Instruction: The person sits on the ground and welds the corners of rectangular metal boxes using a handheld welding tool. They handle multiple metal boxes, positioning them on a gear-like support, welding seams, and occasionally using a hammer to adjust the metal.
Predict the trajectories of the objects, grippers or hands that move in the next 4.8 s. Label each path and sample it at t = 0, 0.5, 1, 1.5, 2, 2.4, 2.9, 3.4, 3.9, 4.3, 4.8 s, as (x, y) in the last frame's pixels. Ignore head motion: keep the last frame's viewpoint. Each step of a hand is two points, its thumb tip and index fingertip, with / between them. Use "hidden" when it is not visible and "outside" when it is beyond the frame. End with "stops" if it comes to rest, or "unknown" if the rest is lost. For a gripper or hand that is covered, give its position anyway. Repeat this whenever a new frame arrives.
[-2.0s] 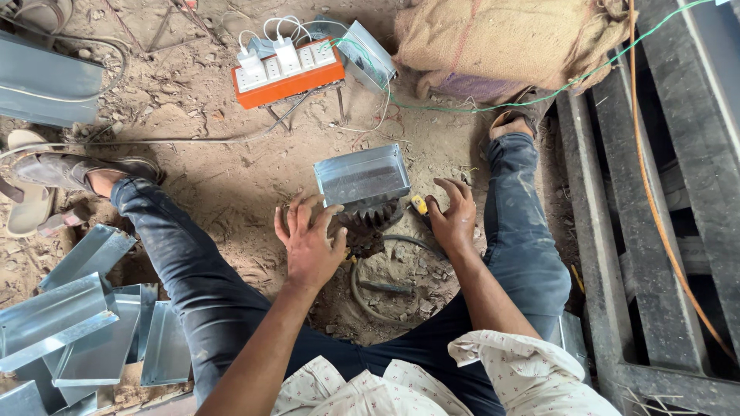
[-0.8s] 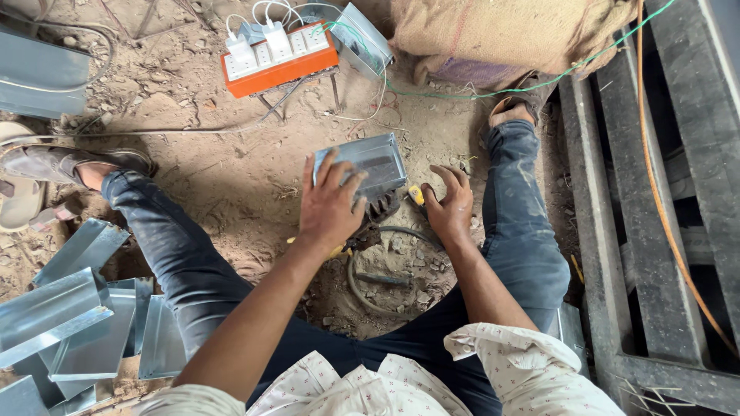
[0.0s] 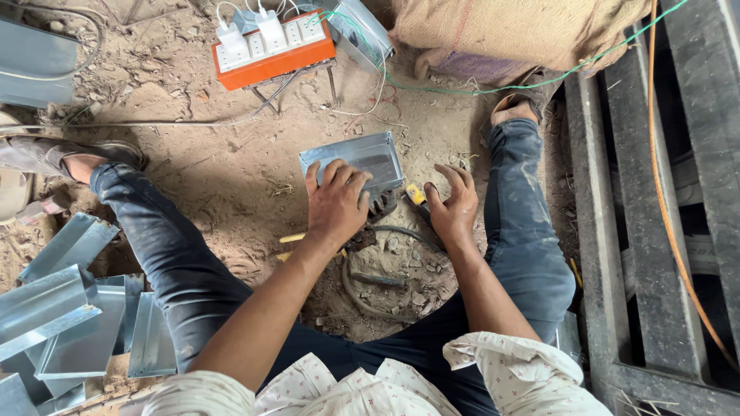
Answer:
left hand: (366, 194)/(367, 178) (358, 253)/(355, 227) (360, 250)/(357, 226) (359, 249)/(356, 224) (360, 250)/(356, 222) (357, 249)/(353, 212) (357, 248)/(352, 213) (357, 248)/(350, 213) (365, 210)/(362, 180) (364, 206)/(363, 185) (362, 193)/(363, 184)

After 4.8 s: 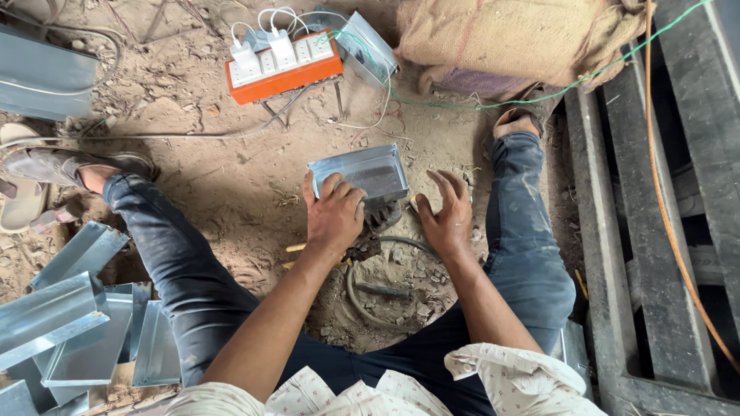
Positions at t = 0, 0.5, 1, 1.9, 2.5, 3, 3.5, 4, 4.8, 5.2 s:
open rectangular galvanized metal box: (360, 177) (354, 178) (356, 182) (366, 185) (362, 189) (364, 189) (356, 181) (362, 187) (348, 176) (334, 181)
left hand: (361, 205)/(362, 196) (355, 207)/(358, 199) (358, 290)/(356, 270) (358, 285)/(359, 268) (353, 284)/(353, 273) (354, 288)/(353, 272) (353, 288)/(352, 275) (349, 290)/(352, 273) (361, 197)/(363, 177) (329, 185)/(330, 175)
right hand: (419, 197)/(430, 172) (425, 197)/(437, 172) (400, 220)/(402, 195) (371, 215)/(368, 204) (369, 198)/(367, 190) (377, 187)/(378, 182) (365, 193)/(365, 190) (376, 209)/(375, 205) (419, 183)/(423, 169) (431, 184)/(432, 168)

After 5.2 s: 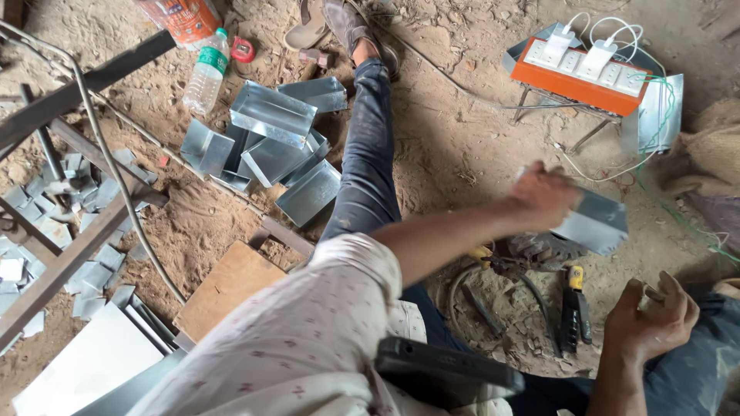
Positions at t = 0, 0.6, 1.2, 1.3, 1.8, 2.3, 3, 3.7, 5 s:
open rectangular galvanized metal box: (578, 216) (234, 159) (199, 239) (196, 242) (210, 245) stops
left hand: (559, 214)/(564, 208) (242, 165)/(242, 169) (194, 235)/(189, 236) (186, 239)/(184, 242) (227, 173)/(227, 167) (280, 158)/(280, 119) (276, 151)/(282, 146) (277, 189)/(277, 173) (258, 189)/(259, 190)
right hand: (638, 295)/(659, 285) (652, 284)/(658, 286) (638, 280)/(655, 269) (636, 280)/(653, 269) (639, 285)/(652, 275) (630, 292)/(641, 286) (630, 298)/(639, 288) stops

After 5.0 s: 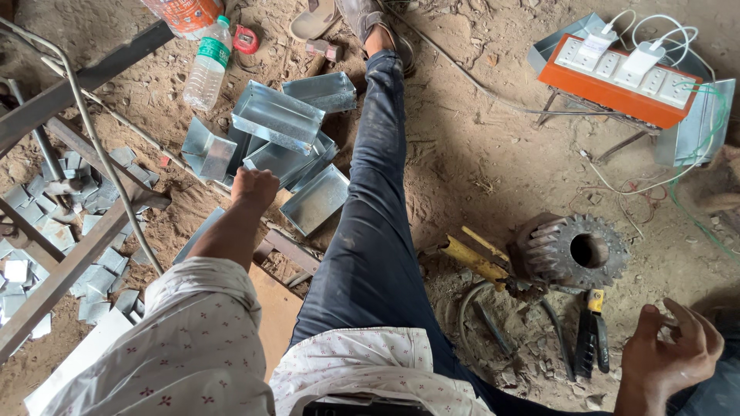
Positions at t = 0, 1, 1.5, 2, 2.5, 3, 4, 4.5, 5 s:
open rectangular galvanized metal box: (281, 161) (265, 182) (545, 269) (571, 310) (585, 309) (579, 310) (577, 310) (583, 303) (600, 289)
left hand: (266, 190)/(266, 190) (263, 180)/(258, 172) (518, 267)/(525, 256) (561, 314)/(569, 300) (549, 333)/(594, 286) (543, 317)/(592, 272) (543, 317)/(584, 272) (554, 319)/(581, 266) (572, 302)/(604, 250)
right hand: (654, 324)/(663, 315) (652, 304)/(672, 298) (527, 311)/(619, 280) (545, 316)/(591, 297) (555, 314)/(606, 302) (562, 312)/(613, 308) (551, 314)/(608, 305) (555, 307)/(634, 300) (568, 300)/(666, 288)

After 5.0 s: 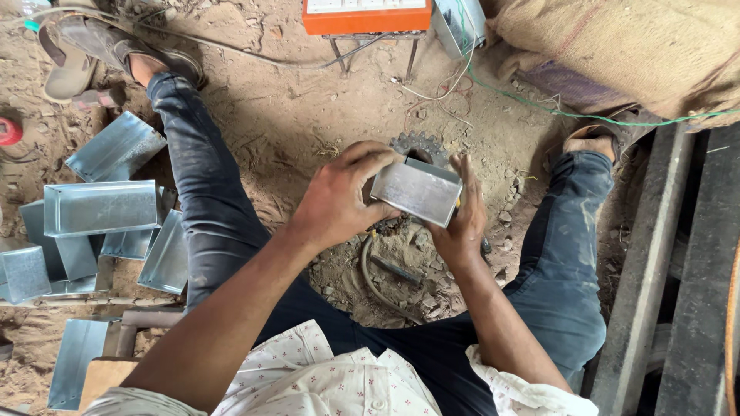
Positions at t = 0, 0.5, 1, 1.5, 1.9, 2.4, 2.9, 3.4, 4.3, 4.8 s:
open rectangular galvanized metal box: (417, 191) (416, 174) (420, 176) (418, 176) (419, 176) (419, 177) (417, 177) stops
left hand: (397, 218)/(395, 157) (398, 202)/(391, 138) (401, 203)/(397, 142) (400, 203)/(398, 144) (401, 202)/(399, 143) (400, 203)/(397, 144) stops
right hand: (413, 210)/(468, 157) (422, 196)/(456, 161) (420, 195)/(444, 167) (420, 196)/(443, 167) (422, 195)/(446, 166) (422, 196)/(449, 164) (423, 198)/(456, 162) stops

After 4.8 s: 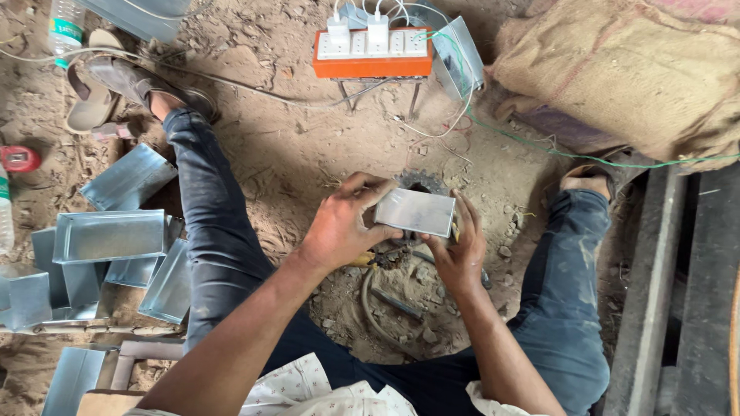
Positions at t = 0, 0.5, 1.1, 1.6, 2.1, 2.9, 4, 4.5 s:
left hand: (400, 238)/(396, 182) (399, 236)/(394, 182) (399, 237)/(393, 181) (399, 236)/(393, 181) (399, 237)/(393, 183) (396, 238)/(390, 183) (390, 240)/(383, 187) (382, 239)/(371, 188)

